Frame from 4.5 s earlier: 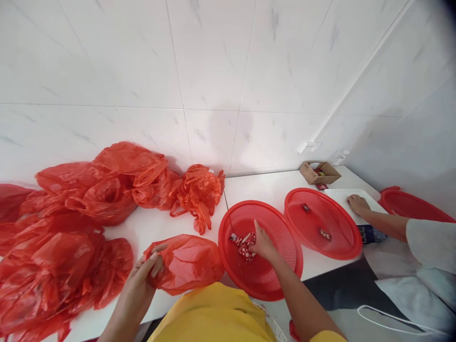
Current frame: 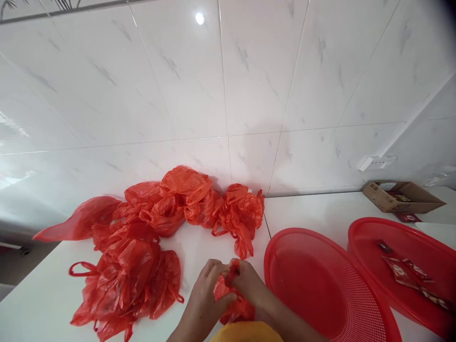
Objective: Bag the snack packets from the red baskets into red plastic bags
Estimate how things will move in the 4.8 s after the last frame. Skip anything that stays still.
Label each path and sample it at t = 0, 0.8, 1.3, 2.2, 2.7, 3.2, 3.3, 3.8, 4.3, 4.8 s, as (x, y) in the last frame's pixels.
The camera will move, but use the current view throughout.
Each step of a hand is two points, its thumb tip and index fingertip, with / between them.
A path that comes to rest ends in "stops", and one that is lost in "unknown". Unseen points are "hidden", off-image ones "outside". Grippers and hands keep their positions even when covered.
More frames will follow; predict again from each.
red plastic bag: (234, 295) (234, 297) (237, 288) (229, 290) (130, 270) (126, 270) (129, 265) (120, 273) (123, 270) (119, 277)
red plastic bag: hidden hidden hidden hidden hidden (242, 234) (242, 234) (242, 234) (240, 235) (231, 246)
left hand: (228, 295)/(234, 276) (223, 280)/(227, 289) (218, 284)/(220, 281) (230, 310)/(231, 285) (110, 290)/(111, 270) (142, 266)/(133, 260) (144, 267)/(135, 260) (127, 270)/(112, 264) (133, 273)/(125, 265) (210, 291)/(205, 264)
right hand: (229, 285)/(228, 280) (239, 281)/(229, 266) (236, 268)/(227, 264) (242, 278)/(244, 256) (237, 288)/(234, 282) (241, 303)/(233, 294) (241, 304)/(233, 295) (243, 262)/(241, 250) (241, 250)/(238, 242) (235, 256)/(234, 255)

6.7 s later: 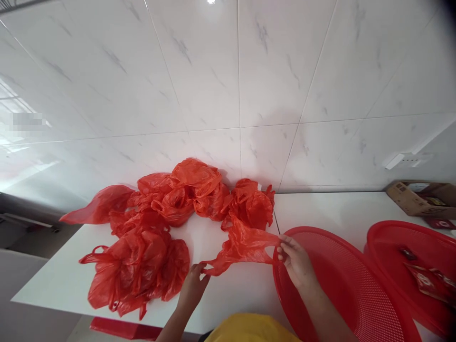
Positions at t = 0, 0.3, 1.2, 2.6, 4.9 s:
red plastic bag: (242, 246) (239, 246) (242, 262) (237, 265) hidden
red plastic basket: (341, 290) (341, 290) (341, 290) (341, 300) (324, 208)
left hand: (204, 274)/(208, 266) (214, 260)/(218, 252) (200, 257)/(197, 251) (214, 250)/(211, 239) unknown
right hand: (280, 243)/(281, 238) (265, 253)/(266, 236) (280, 247)/(277, 245) (307, 335)/(292, 297) unknown

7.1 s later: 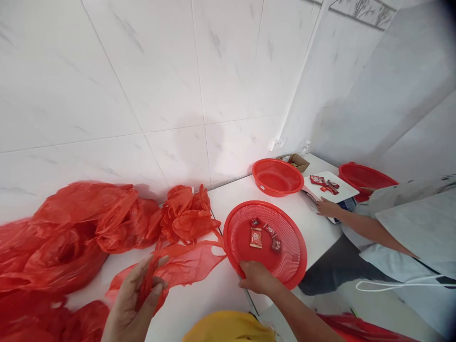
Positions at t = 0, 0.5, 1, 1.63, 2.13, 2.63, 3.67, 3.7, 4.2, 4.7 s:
red plastic bag: (175, 266) (190, 267) (187, 268) (172, 282) (183, 289) (192, 287) (193, 295) (193, 296) (190, 298) (195, 303)
slim red and white snack packet: (270, 230) (267, 234) (267, 234) (267, 234) (267, 234) (267, 234) hidden hidden hidden (181, 300)
left hand: (164, 279)/(155, 256) (163, 290)/(162, 276) (152, 303)/(157, 279) (161, 303)/(167, 272) (168, 284)/(169, 263) (163, 275)/(162, 259) (161, 284)/(161, 268) (161, 284)/(162, 268) (155, 285)/(153, 264) (161, 288)/(165, 253)
right hand: (243, 285)/(243, 275) (252, 238)/(254, 230) unknown

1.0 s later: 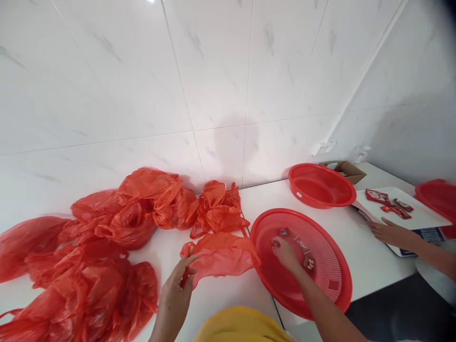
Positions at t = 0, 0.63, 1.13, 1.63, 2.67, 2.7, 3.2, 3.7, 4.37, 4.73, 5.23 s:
red plastic bag: (221, 256) (209, 264) (219, 272) (229, 273) (227, 281) (227, 281) (224, 283) (229, 288) (215, 262) stops
dark red snack packet: (309, 262) (309, 262) hidden hidden hidden hidden hidden hidden (214, 265) stops
slim red and white snack packet: (301, 245) (301, 245) (301, 245) (301, 245) hidden hidden hidden (223, 280) hidden hidden hidden
small dark snack packet: (284, 233) (284, 233) (284, 233) (284, 233) (284, 233) (284, 233) (284, 233) (284, 233) (280, 229) (272, 229) (253, 229)
left hand: (192, 276)/(195, 257) (200, 278)/(206, 254) (207, 263)/(208, 246) (206, 254)/(204, 240) (201, 262)/(201, 249) (201, 262)/(201, 249) (196, 261)/(194, 243) (202, 265)/(205, 237) (195, 255)/(194, 239) (192, 255)/(190, 241) (190, 252)/(189, 241)

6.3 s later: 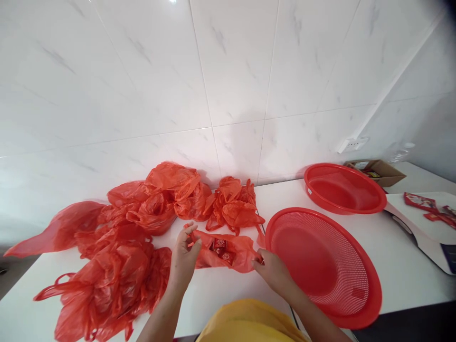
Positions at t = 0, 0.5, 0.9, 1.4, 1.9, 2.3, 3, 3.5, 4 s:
red plastic bag: (224, 252) (227, 249) (224, 252) (225, 252) (225, 254) (228, 261) (234, 260) (226, 248) (230, 246)
left hand: (202, 238)/(198, 227) (202, 235)/(202, 223) (196, 241)/(199, 231) (197, 244)/(199, 233) (201, 241)/(204, 241) (219, 249)/(218, 239) (220, 241)/(220, 247) (218, 239)/(217, 244) (206, 256)/(206, 256)
right hand: (255, 260)/(261, 264) (254, 246)/(258, 252) (246, 244)/(246, 245) (250, 233)/(245, 232) (243, 225)/(235, 235) (221, 242)/(222, 255) (231, 240)/(219, 246) (230, 234)/(220, 230) (250, 229)/(247, 221)

